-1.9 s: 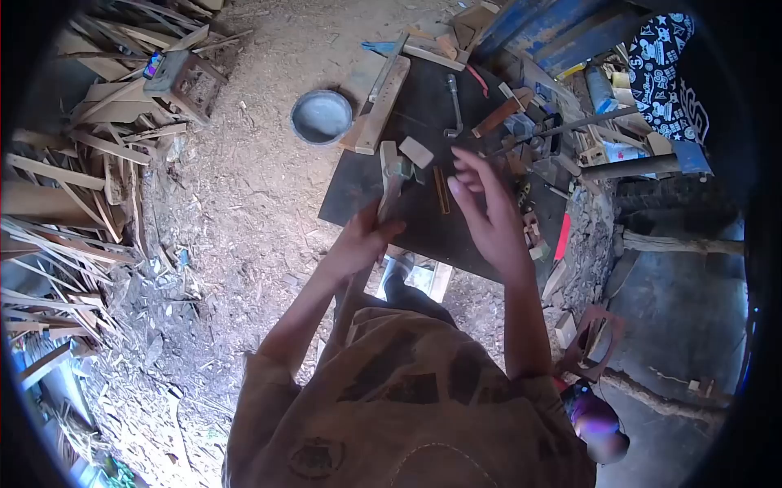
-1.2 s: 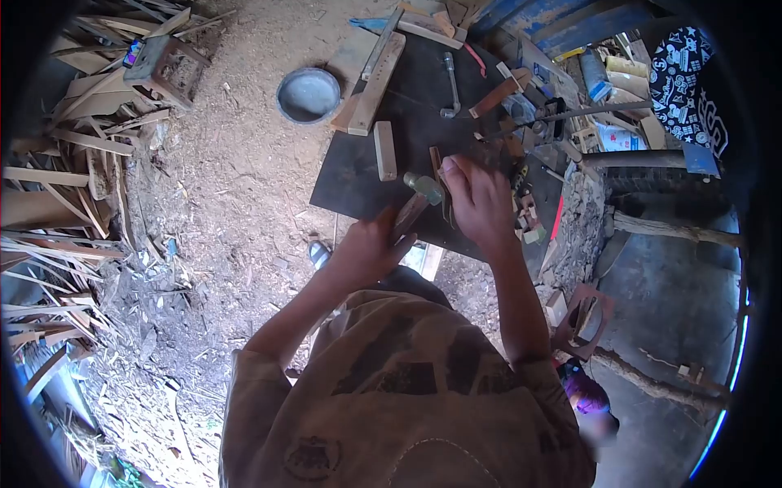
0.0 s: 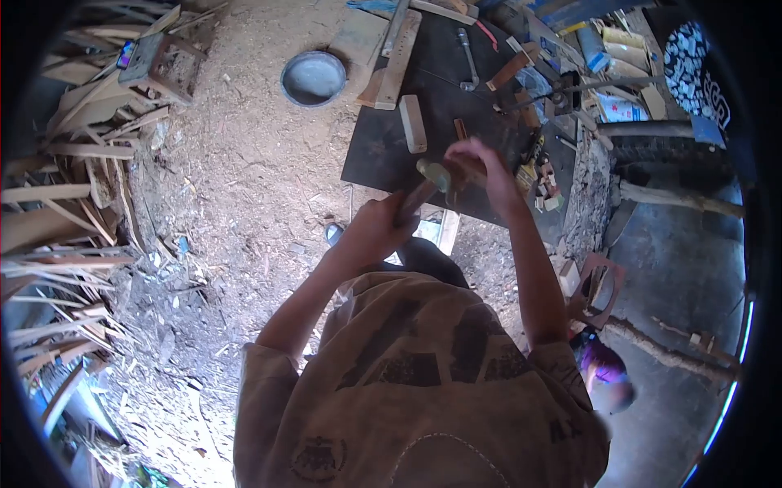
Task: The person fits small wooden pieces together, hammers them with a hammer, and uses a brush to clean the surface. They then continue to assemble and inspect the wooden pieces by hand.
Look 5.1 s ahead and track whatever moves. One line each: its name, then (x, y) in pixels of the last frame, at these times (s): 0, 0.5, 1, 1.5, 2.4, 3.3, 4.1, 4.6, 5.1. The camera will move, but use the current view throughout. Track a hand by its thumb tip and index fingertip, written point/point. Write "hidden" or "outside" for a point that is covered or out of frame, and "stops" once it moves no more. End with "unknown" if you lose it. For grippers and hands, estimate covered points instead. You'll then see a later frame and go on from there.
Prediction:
claw hammer with wooden handle: (418, 199) (434, 173) (430, 152) (427, 128) (447, 157) stops
small rectangular wooden block: hidden hidden hidden (503, 155) (489, 162) (451, 166) (429, 203) (421, 193) (418, 191)
small wooden offcut: hidden hidden hidden hidden hidden (478, 170) (459, 182) (447, 191) hidden
left hand: (417, 222)/(406, 203) (449, 187)/(432, 182) (453, 163)/(442, 162) (452, 139)/(434, 118) (489, 147)/(497, 160) (455, 156)/(454, 153) (431, 202)/(433, 186) (427, 189)/(430, 179) (417, 175)/(426, 185)
right hand: (471, 145)/(450, 154) (491, 149)/(484, 147) (496, 150)/(499, 146) (510, 158)/(507, 138) (504, 152)/(512, 151) (493, 163)/(486, 173) (456, 202)/(452, 204) (449, 197)/(449, 198) (470, 201)/(464, 205)

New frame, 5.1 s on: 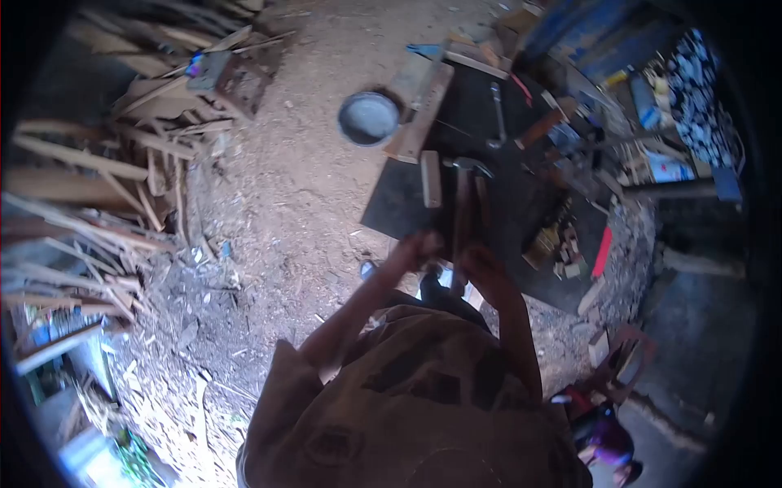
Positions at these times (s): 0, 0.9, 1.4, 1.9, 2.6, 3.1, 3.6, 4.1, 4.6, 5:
small rectangular wooden block: (433, 244) (475, 227) (500, 217) (503, 199) stops
small wooden offcut: (560, 268) (560, 268) (560, 268) (535, 239) hidden hidden hidden hidden hidden hidden
left hand: (424, 229)/(435, 239) (431, 239)/(426, 242) (514, 221)/(517, 220) (465, 253)/(469, 255) (378, 298)/(387, 287) (494, 271)/(496, 268) (547, 270)/(546, 239) (535, 247)/(536, 232) (523, 282)/(522, 272) (517, 284)/(515, 280)
right hand: (465, 261)/(460, 264) (390, 310)/(365, 284) (556, 278)/(571, 274) (544, 245)/(541, 239) (282, 392)/(262, 374) (567, 252)/(582, 241) (595, 244)/(606, 237) (565, 249)/(580, 238) (549, 254)/(565, 246) (550, 261)/(559, 258)

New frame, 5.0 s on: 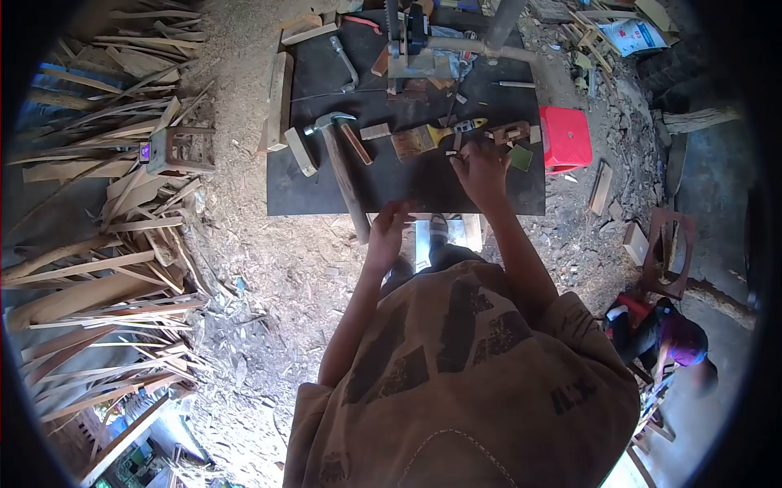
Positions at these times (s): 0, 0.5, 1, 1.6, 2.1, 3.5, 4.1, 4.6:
left hand: (403, 206)/(411, 202) (366, 207)/(369, 216) (372, 199)/(390, 195) (395, 193)/(410, 190) (396, 193)/(399, 203) (414, 182)/(413, 197) (431, 180)/(431, 192) (433, 184)/(433, 196)
right hand: (453, 165)/(465, 157) (446, 159)/(452, 146) (444, 158)/(450, 149) (441, 161)/(447, 151) (460, 159)/(469, 146) (478, 184)/(485, 167) (499, 170)/(500, 143) (488, 164)/(493, 142)

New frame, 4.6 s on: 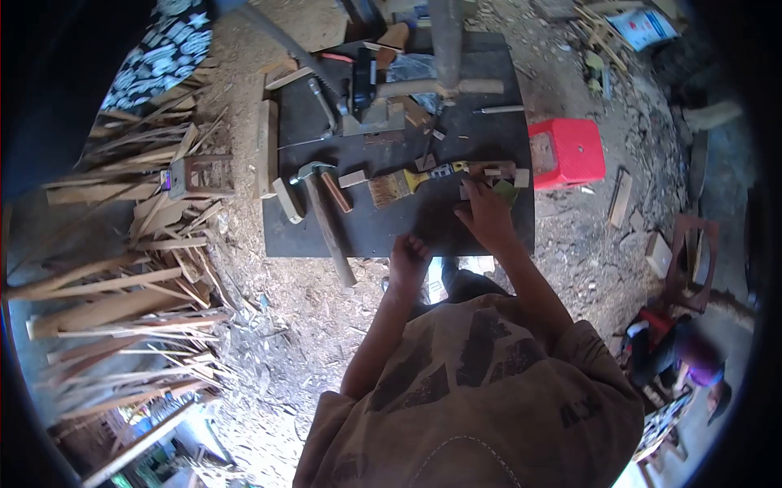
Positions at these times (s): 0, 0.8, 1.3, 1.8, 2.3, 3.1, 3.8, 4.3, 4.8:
bunch of tiny wooden pegs: hidden (352, 293) (358, 283) (365, 273) (355, 293) (343, 318) (310, 366) (312, 351) (310, 356)
left hand: (408, 231)/(407, 243) (337, 279)/(342, 287) (342, 286)/(343, 306) (353, 266)/(362, 270) (374, 256)/(381, 261) (331, 310)/(340, 315) (307, 350)/(311, 348) (305, 338)/(311, 337) (313, 371)/(313, 374)
right hand: (462, 209)/(466, 185) (349, 307)/(352, 278) (408, 246)/(414, 228) (450, 139)/(456, 124) (437, 142)/(442, 130) (402, 174)/(402, 171) (312, 378)/(294, 374) (320, 364)/(294, 357) (265, 285)/(264, 277)

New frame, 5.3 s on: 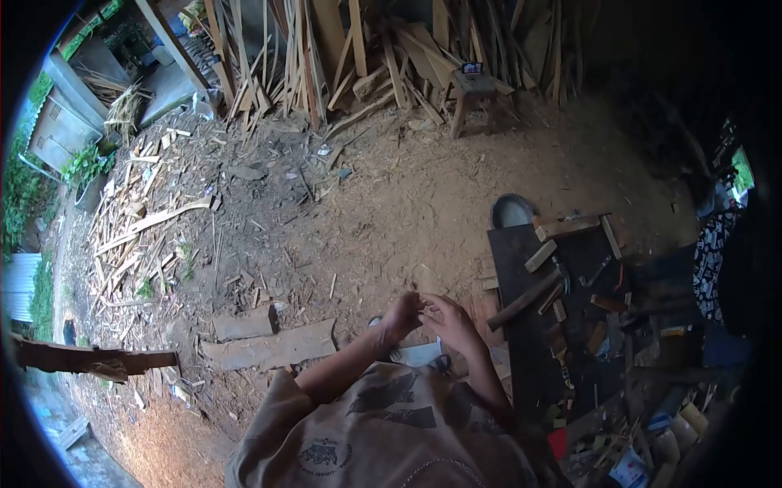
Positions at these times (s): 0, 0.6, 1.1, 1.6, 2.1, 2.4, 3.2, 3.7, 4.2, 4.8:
bunch of tiny wooden pegs: (422, 305) (485, 331) (458, 316) (427, 298) (489, 331) (496, 329) (440, 298) (481, 315) (412, 295) (426, 286)
left hand: (416, 294)/(428, 297) (482, 316)/(496, 326) (418, 304)/(423, 308) (417, 294)/(427, 296) (482, 318)/(498, 328) (476, 316)/(488, 321) (427, 291)/(442, 293) (467, 304)/(479, 308) (405, 286)/(418, 290) (413, 259)/(443, 274)
right hand: (423, 319)/(424, 296) (486, 341)/(493, 326) (536, 275)/(529, 273) (435, 300)/(438, 281) (489, 339)/(494, 331) (514, 321)/(517, 315) (463, 291)/(465, 270) (490, 319)/(492, 315) (506, 203)/(508, 196) (426, 292)/(430, 283)

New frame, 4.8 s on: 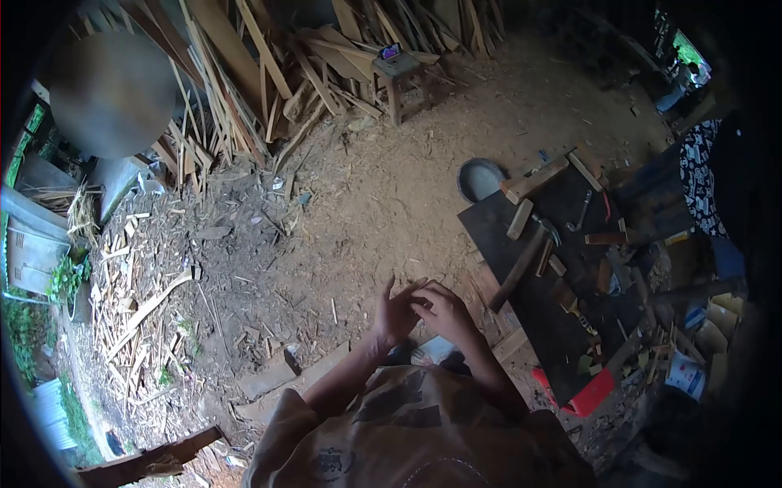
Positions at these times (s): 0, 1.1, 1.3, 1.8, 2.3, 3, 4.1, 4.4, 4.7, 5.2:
left hand: (391, 278)/(426, 280) (338, 323)/(353, 312) (351, 314)/(364, 311) (488, 311)/(495, 309) (563, 343)/(559, 348) (572, 347)/(570, 352) (542, 329)/(537, 338) (530, 326)/(531, 333) (538, 320)/(547, 327) (538, 326)/(530, 331)
right hand: (415, 307)/(416, 296) (321, 410)/(292, 398) (336, 363)/(319, 345) (524, 368)/(533, 354) (599, 374)/(611, 365) (616, 332)/(621, 329) (603, 303)/(607, 301) (601, 294)/(604, 296) (592, 309)/(588, 308) (579, 354)/(579, 352)

